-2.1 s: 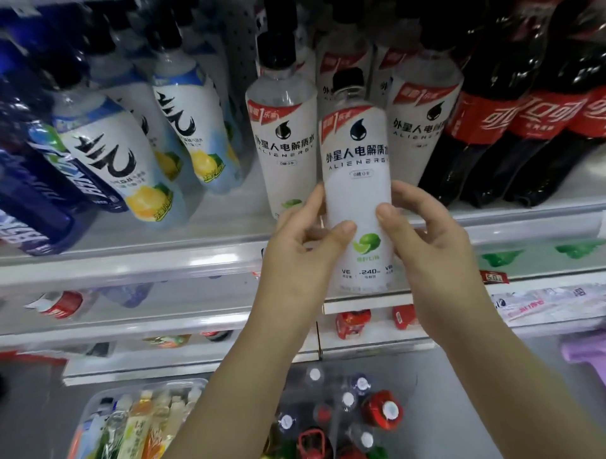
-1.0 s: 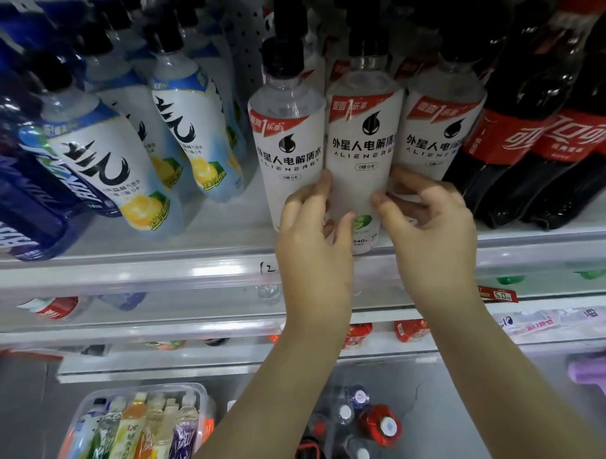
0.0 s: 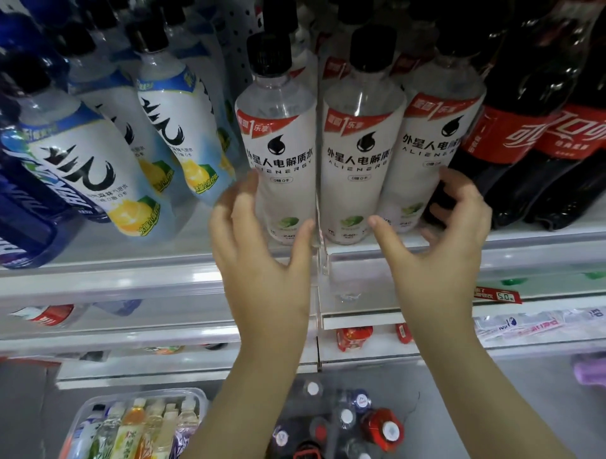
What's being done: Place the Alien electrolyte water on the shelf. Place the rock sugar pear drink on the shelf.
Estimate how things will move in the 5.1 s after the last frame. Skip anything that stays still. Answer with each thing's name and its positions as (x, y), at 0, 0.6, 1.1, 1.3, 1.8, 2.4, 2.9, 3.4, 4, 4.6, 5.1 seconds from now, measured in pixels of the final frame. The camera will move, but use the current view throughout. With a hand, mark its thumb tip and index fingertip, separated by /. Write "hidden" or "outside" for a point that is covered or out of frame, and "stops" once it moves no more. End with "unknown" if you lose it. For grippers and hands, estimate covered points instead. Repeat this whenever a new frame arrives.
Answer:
white Alien electrolyte water bottle: (358, 153) (358, 153) (358, 150) (359, 150) (360, 149) (342, 154) stops
left hand: (309, 219)/(261, 178) (305, 198)/(253, 157) (299, 204)/(260, 163) (302, 204)/(260, 166) (300, 207)/(263, 161) unknown
right hand: (372, 215)/(435, 172) (366, 197)/(437, 169) (346, 221)/(372, 205) stops

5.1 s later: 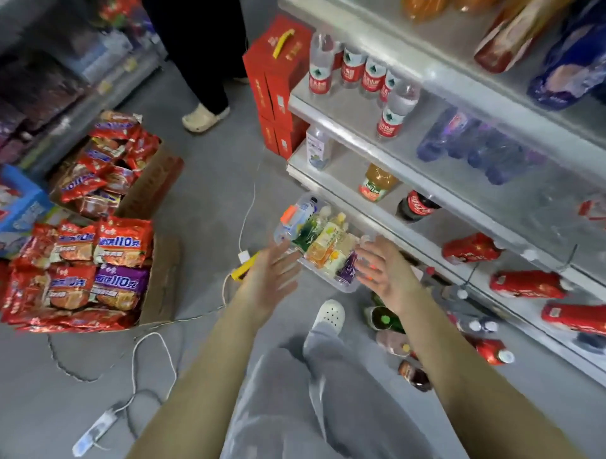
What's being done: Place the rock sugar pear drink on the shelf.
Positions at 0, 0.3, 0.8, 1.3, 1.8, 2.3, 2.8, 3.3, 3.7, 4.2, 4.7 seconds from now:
yellow rock sugar pear drink bottle: (328, 238) (328, 238) (328, 238) (328, 236) (335, 232) (387, 177) outside hidden hidden hidden hidden
left hand: (283, 242)/(297, 243) (292, 253)/(299, 249) (311, 237)/(311, 238) (310, 236)/(309, 241) (324, 238)/(323, 229) (365, 213)/(373, 206) unknown
right hand: (375, 237)/(357, 244) (347, 239)/(341, 245) (328, 229)/(333, 235) (318, 237)/(332, 244) (324, 231)/(329, 232) (418, 150)/(413, 156) unknown

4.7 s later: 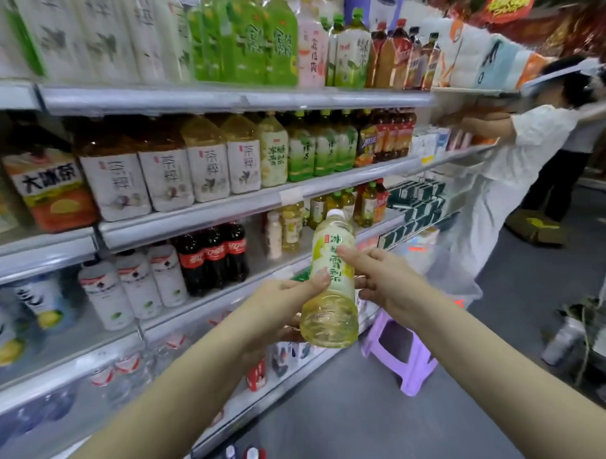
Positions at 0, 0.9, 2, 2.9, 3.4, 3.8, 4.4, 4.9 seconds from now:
yellow rock sugar pear drink bottle: (332, 276) (358, 235) (316, 222) (306, 219) stops
left hand: (335, 276)/(338, 300) (362, 233)/(359, 248) (304, 238)/(298, 236) (304, 246)/(290, 232) (304, 247)/(290, 231) (306, 240)/(307, 237) (332, 203)/(330, 197) (362, 211)/(354, 204)
right hand: (336, 250)/(341, 262) (354, 224)/(348, 234) (319, 223)/(313, 220) (305, 233)/(306, 221) (306, 234)/(305, 222) (327, 230)/(325, 227) (360, 198)/(349, 193) (398, 195)/(382, 190)

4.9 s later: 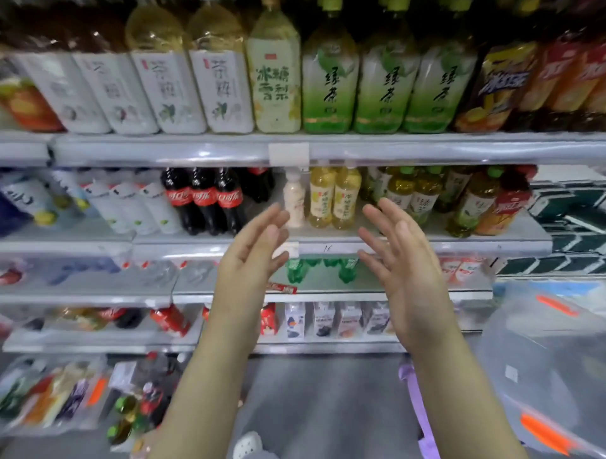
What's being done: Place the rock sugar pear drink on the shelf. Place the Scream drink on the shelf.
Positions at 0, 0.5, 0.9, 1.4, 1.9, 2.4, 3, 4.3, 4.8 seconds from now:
left hand: (277, 228)/(283, 207) outside outside outside outside outside outside outside outside
right hand: (396, 223)/(377, 198) (113, 268)/(102, 250) outside outside outside outside outside outside (16, 367)/(28, 372)

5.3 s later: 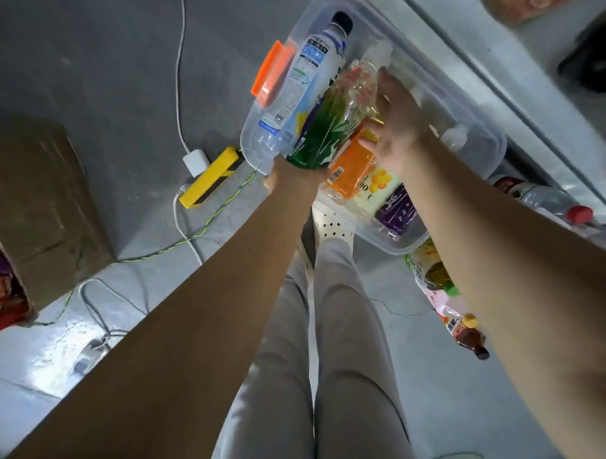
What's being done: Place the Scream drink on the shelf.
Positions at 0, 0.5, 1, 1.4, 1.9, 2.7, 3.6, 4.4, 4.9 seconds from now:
green Scream drink bottle: (337, 114) (346, 170) hidden hidden hidden hidden hidden hidden hidden
left hand: (330, 164)/(291, 159) (341, 224)/(328, 231) unknown
right hand: (372, 77)/(364, 85) (353, 143)/(365, 135) unknown

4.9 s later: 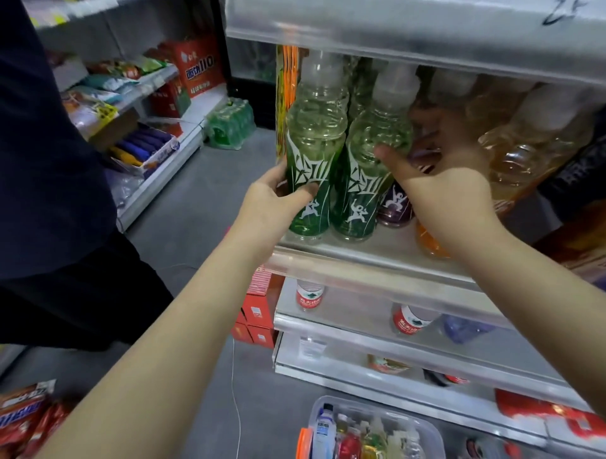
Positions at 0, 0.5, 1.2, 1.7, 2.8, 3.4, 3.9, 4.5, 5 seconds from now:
purple Scream drink bottle: (414, 449) (414, 449) (414, 449) (414, 449) (414, 449) (414, 449) (414, 449) (414, 449) outside
left hand: (316, 185)/(310, 159) (310, 212)/(293, 180) (309, 208)/(297, 181) (311, 212)/(290, 180) outside/(372, 433) outside outside outside outside
right hand: (375, 146)/(406, 116) (360, 215)/(390, 187) (364, 213)/(390, 190) (364, 216)/(384, 206) (462, 458)/(457, 427) outside outside outside outside

